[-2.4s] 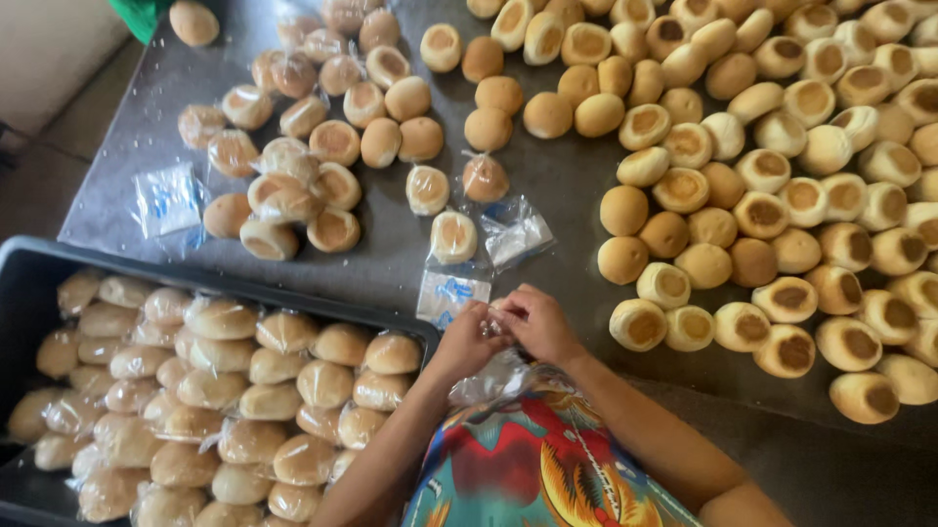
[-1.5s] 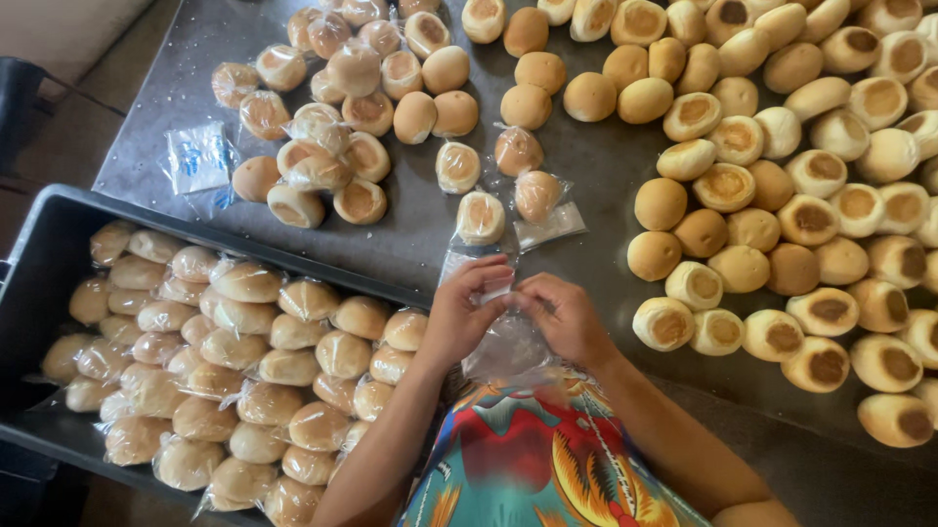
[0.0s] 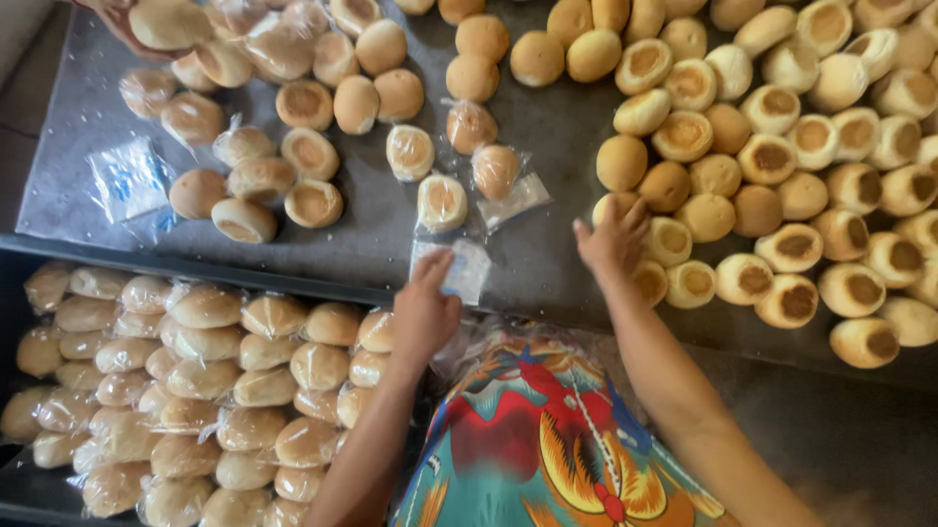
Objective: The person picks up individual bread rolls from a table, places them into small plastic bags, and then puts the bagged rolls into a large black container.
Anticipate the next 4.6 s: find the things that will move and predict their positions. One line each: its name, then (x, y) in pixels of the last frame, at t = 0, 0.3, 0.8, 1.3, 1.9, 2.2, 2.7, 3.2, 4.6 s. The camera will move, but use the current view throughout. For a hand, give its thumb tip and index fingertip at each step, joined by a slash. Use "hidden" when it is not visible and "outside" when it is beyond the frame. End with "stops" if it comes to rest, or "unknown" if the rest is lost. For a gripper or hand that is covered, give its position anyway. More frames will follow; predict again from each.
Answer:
bread roll: (617, 214) (584, 216) (509, 286) (512, 280) (515, 316) (515, 348) (506, 319) (472, 357) (440, 152)
bunch of clear plastic bags: (462, 340) (494, 299) (498, 327) (505, 331) (456, 356) (468, 370) (478, 362) (440, 379) (464, 348)
left hand: (450, 297)/(453, 255) (472, 311)/(486, 270) (489, 298)/(493, 252) (490, 294)/(499, 246) (488, 301)/(481, 288) (488, 311)/(491, 317) (449, 287)/(459, 296) (475, 316)/(478, 278) (462, 297)/(445, 264)
right hand: (577, 219)/(614, 191) (567, 205)/(591, 191) (504, 247)/(505, 250) (502, 281)/(504, 257) (507, 266)/(505, 263) (507, 301)/(502, 301) (507, 290)/(496, 294) (467, 297)/(470, 293) (471, 307)/(467, 303)

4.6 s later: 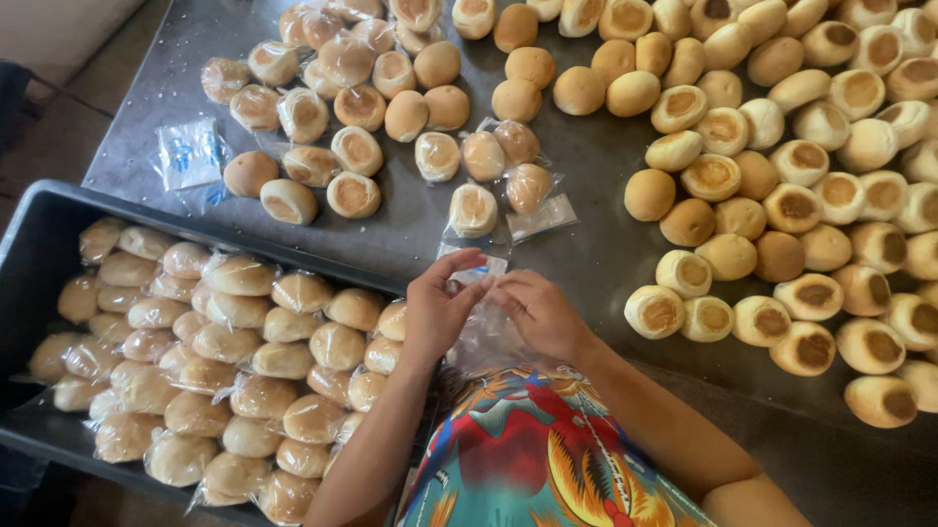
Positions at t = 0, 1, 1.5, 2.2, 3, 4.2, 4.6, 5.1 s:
bread roll: (654, 312) (654, 312) (654, 312) (603, 304) (538, 266) (561, 340) (535, 312) (531, 337)
bunch of clear plastic bags: (484, 334) (489, 343) (532, 299) (530, 299) (516, 333) (489, 351) (493, 349) (499, 348)
left hand: (488, 284)/(475, 252) (508, 305)/(492, 304) (511, 310)/(530, 295) (503, 304)/(520, 268) (520, 289)/(522, 232) (524, 328)/(529, 301) (522, 300)/(520, 311) (510, 277)/(512, 289)
right hand: (495, 295)/(492, 291) (509, 298)/(505, 280) (558, 265)/(554, 243) (584, 305)/(606, 284) (543, 237)/(543, 244) (550, 281)/(538, 264) (556, 289)/(551, 293) (558, 291)/(549, 299)

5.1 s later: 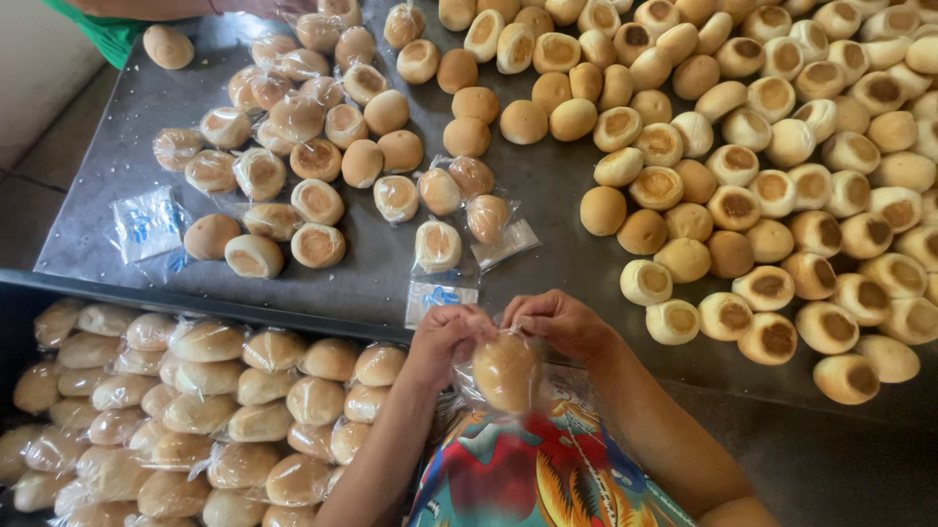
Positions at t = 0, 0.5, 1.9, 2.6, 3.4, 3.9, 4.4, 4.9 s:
bread roll: (507, 373) (485, 376) (391, 262) stops
bunch of clear plastic bags: (472, 388) (450, 409) (456, 389) (511, 374) (508, 374) (499, 373) (464, 353) (372, 368)
left hand: (476, 317)/(479, 329) (482, 340)/(486, 295) (463, 338)/(449, 307) (516, 296)/(511, 295) (519, 322)/(519, 315) (512, 339)/(501, 348) (473, 330)/(451, 342) (354, 388)/(355, 361)
right hand: (522, 326)/(515, 335) (485, 318)/(490, 319) (475, 332)/(473, 330) (526, 322)/(531, 325) (547, 303)/(553, 311) (531, 314)/(533, 313) (484, 310)/(480, 308) (384, 323)/(358, 310)

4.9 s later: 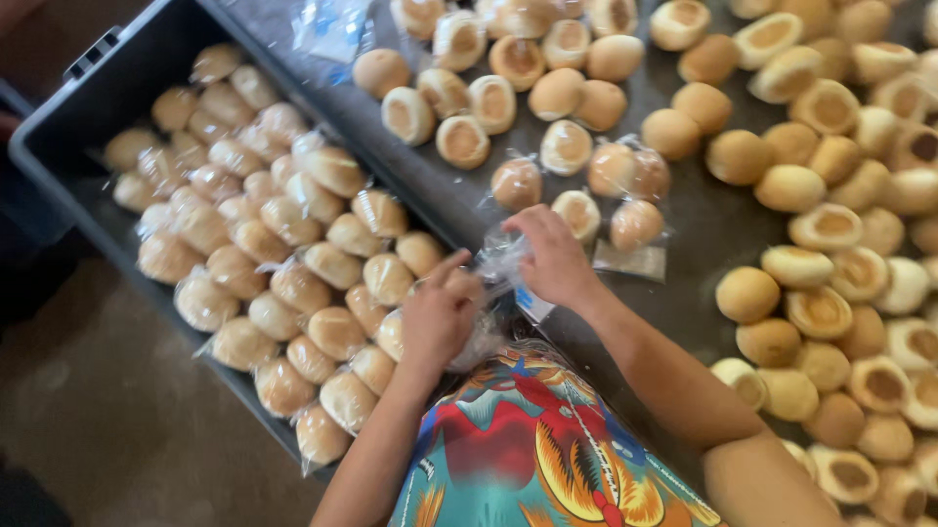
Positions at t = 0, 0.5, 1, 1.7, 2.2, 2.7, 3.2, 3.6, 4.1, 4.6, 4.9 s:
bread roll: (462, 141) (477, 152) (543, 162) (610, 331) (590, 368) (620, 357) (616, 355) (562, 375) (573, 330) (557, 368) (622, 199)
bunch of clear plastic bags: (487, 293) (389, 329) (474, 299) (537, 292) (525, 358) (555, 380) (555, 365) (538, 378) (564, 356) (524, 378) (548, 362)
left hand: (462, 300)/(480, 278) (349, 326)/(338, 289) (458, 295)/(464, 251) (613, 339)/(648, 298) (585, 359)/(578, 338) (603, 338)/(603, 343) (600, 318)/(603, 325) (593, 351)/(604, 346) (597, 320)/(607, 314) (598, 341)/(591, 336) (587, 302)/(585, 305)
right hand: (520, 259)/(507, 232) (457, 178)/(467, 145) (573, 136)/(536, 138) (645, 316)/(642, 314) (617, 356)/(640, 368) (648, 345)/(633, 339) (655, 363)/(637, 343) (615, 360)/(613, 357) (610, 318)/(602, 308) (593, 326)/(585, 333) (588, 333)/(606, 300)

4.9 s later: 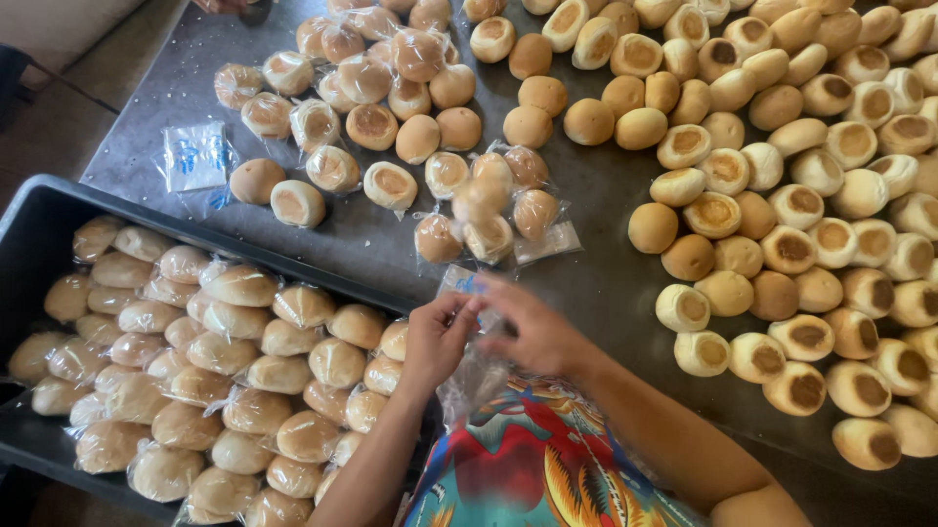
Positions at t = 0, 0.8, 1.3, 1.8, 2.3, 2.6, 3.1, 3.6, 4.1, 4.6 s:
bread roll: (390, 186) (390, 186) (390, 186) (390, 179) (456, 253) (509, 303) (520, 304) (539, 365) (537, 316) (511, 363)
bunch of clear plastic bags: (472, 373) (466, 372) (457, 309) (355, 348) (404, 341) (465, 362) (449, 310) (464, 381) (475, 375) (485, 392)
left hand: (477, 303)/(480, 307) (493, 315)/(484, 329) (434, 299)/(420, 312) (332, 364)/(317, 328) (390, 337)/(382, 299) (477, 316)/(474, 263) (509, 318)/(522, 262) (513, 335)/(507, 321) (507, 320)/(508, 329) (507, 318)/(504, 317)
right hand: (488, 330)/(488, 294) (585, 288)/(592, 276) (493, 316)/(493, 302) (368, 206)/(378, 175) (457, 218)/(427, 231) (514, 278)/(513, 276) (534, 299)/(535, 283) (541, 306)/(532, 294) (548, 312)/(545, 320) (546, 330)/(545, 331)

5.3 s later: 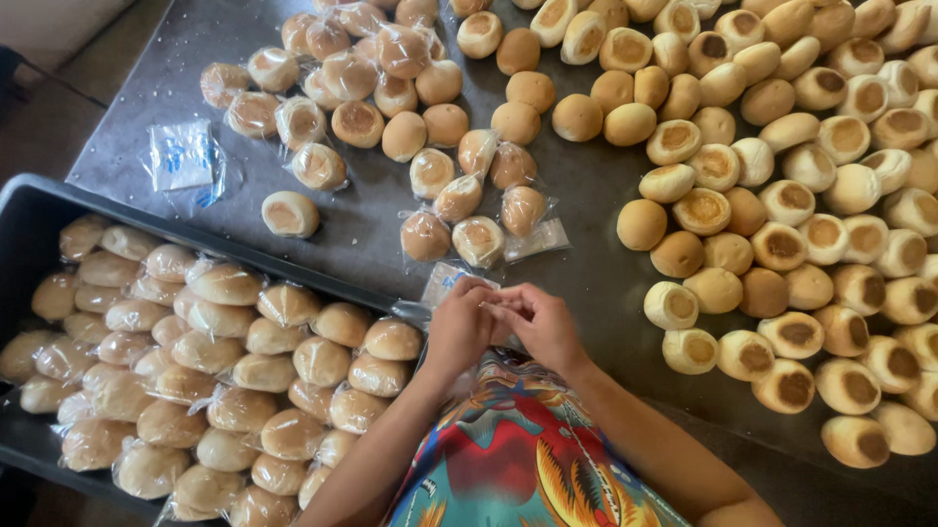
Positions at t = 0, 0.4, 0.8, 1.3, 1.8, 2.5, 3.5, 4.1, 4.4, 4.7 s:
bread roll: (498, 331) (509, 369) (385, 183) stops
bread roll: (290, 214) (290, 214) (290, 214) (290, 214) (290, 214) (287, 218) (515, 264) (509, 287) (502, 288) (548, 380)
bunch of clear plastic bags: (472, 369) (463, 403) (451, 377) (484, 343) (477, 337) (267, 405) (405, 351) (440, 299) (463, 351) (467, 378)
left hand: (494, 310)/(495, 300) (485, 334)/(484, 331) (435, 307)/(443, 308) (486, 317)/(479, 310) (480, 308)/(456, 314) (239, 434)/(207, 407) (439, 302)/(440, 251) (513, 316)/(529, 269) (490, 302)/(499, 266) (507, 365)/(515, 329)
right hand: (502, 304)/(502, 301) (500, 313)/(494, 322) (441, 359)/(434, 323) (521, 282)/(525, 281) (492, 300)/(482, 295) (299, 229)/(304, 189) (556, 245)/(524, 232) (541, 273)/(535, 275) (521, 322)/(536, 311) (536, 332)/(542, 324)

